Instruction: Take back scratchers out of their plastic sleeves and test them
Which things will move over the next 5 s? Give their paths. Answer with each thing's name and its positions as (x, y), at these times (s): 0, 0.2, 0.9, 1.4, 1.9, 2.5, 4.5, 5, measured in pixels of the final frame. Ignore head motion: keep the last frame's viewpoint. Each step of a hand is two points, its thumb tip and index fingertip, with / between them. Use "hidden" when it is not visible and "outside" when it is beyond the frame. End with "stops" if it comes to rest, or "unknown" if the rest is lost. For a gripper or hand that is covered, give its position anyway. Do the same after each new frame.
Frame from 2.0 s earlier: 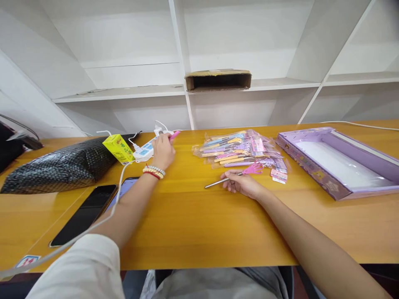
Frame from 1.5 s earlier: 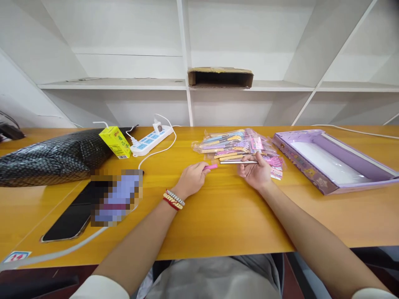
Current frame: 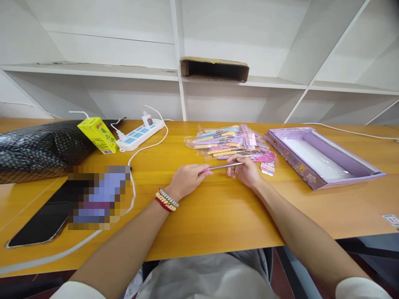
telescopic back scratcher with pink claw: (231, 165) (230, 167) (223, 159) (223, 174) (220, 176) (220, 172) (241, 152) (251, 154)
pink handle grip: (204, 170) (205, 173) (199, 165) (201, 174) (207, 178) (208, 174) (173, 158) (172, 156)
left hand: (211, 173)/(210, 168) (212, 174)/(211, 171) (204, 168)/(204, 164) (201, 175)/(201, 169) (209, 178)/(205, 181) (212, 176)/(210, 173) (189, 158)/(190, 161) (179, 157)/(181, 157)
right hand: (237, 160)/(229, 161) (238, 160)/(229, 162) (249, 148)/(240, 154) (234, 174)/(231, 172) (222, 176)/(223, 178) (227, 173)/(225, 170) (313, 134)/(303, 141) (347, 146)/(339, 149)

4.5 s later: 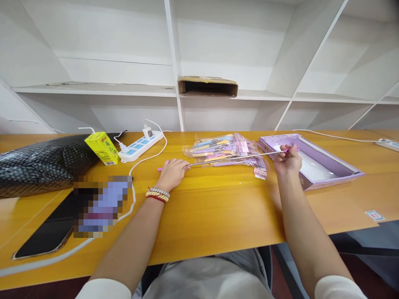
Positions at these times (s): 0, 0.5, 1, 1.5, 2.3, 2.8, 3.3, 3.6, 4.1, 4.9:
telescopic back scratcher with pink claw: (234, 159) (243, 160) (239, 163) (239, 163) (236, 165) (226, 164) (220, 165) (218, 168) (217, 168) (215, 181)
pink handle grip: (172, 167) (171, 165) (170, 164) (170, 163) (156, 170) (168, 173) (175, 178) (184, 180) (190, 173) (206, 184)
left hand: (187, 167)/(188, 169) (177, 165)/(179, 165) (174, 165)/(177, 164) (173, 164)/(173, 163) (168, 171)/(166, 172) (184, 172)/(179, 173) (195, 176)/(189, 177) (201, 178)/(196, 179) (197, 174)/(192, 174) (210, 187)/(205, 187)
right hand: (295, 141)/(287, 147) (324, 150)/(318, 153) (338, 162)/(309, 162) (330, 163)/(309, 159) (323, 161)/(310, 156) (292, 151)/(278, 150) (271, 149)/(253, 149) (260, 151)/(240, 153) (250, 151)/(246, 160) (221, 181)/(221, 179)

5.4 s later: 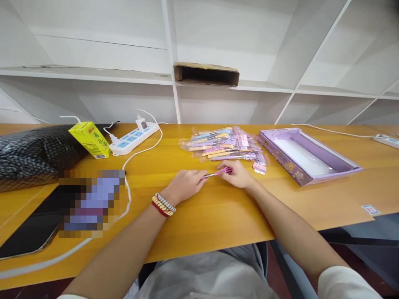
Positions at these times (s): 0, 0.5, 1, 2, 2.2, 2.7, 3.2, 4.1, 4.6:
right hand: (219, 173)/(219, 173) (219, 177)/(219, 176) (227, 171)/(222, 171) (227, 173)/(221, 172) (227, 174)/(221, 174) (221, 169)/(222, 163) (221, 167)/(225, 158) (224, 162)/(227, 156) (228, 160)/(226, 156)

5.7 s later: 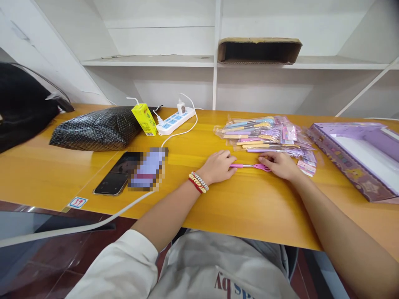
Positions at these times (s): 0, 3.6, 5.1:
pink handle grip: (236, 166) (228, 165) (228, 165)
left hand: (237, 169)/(235, 163) (127, 181)/(111, 167) (112, 180)/(109, 166)

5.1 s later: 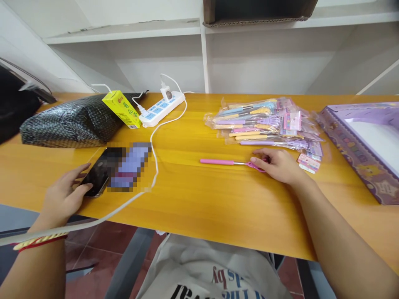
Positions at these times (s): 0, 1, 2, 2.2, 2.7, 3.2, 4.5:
black smartphone: (101, 171) (101, 172) (102, 172) (103, 172) (101, 172) (101, 172) (92, 166)
left hand: (92, 181)/(89, 165) (86, 187)/(89, 178) (93, 180)/(90, 166) (97, 182)/(98, 168) (88, 182)/(80, 166) (85, 185)/(84, 169) (104, 185)/(69, 174)

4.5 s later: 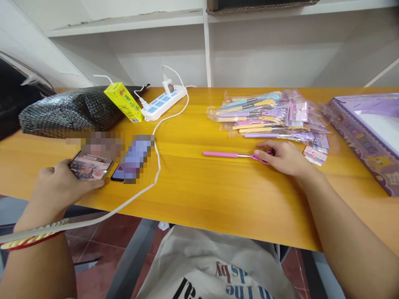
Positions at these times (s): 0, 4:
black smartphone: (95, 158) (105, 164)
left hand: (106, 177)/(72, 166) (126, 148)/(111, 146)
right hand: (256, 153)/(256, 149) (333, 132)/(332, 132)

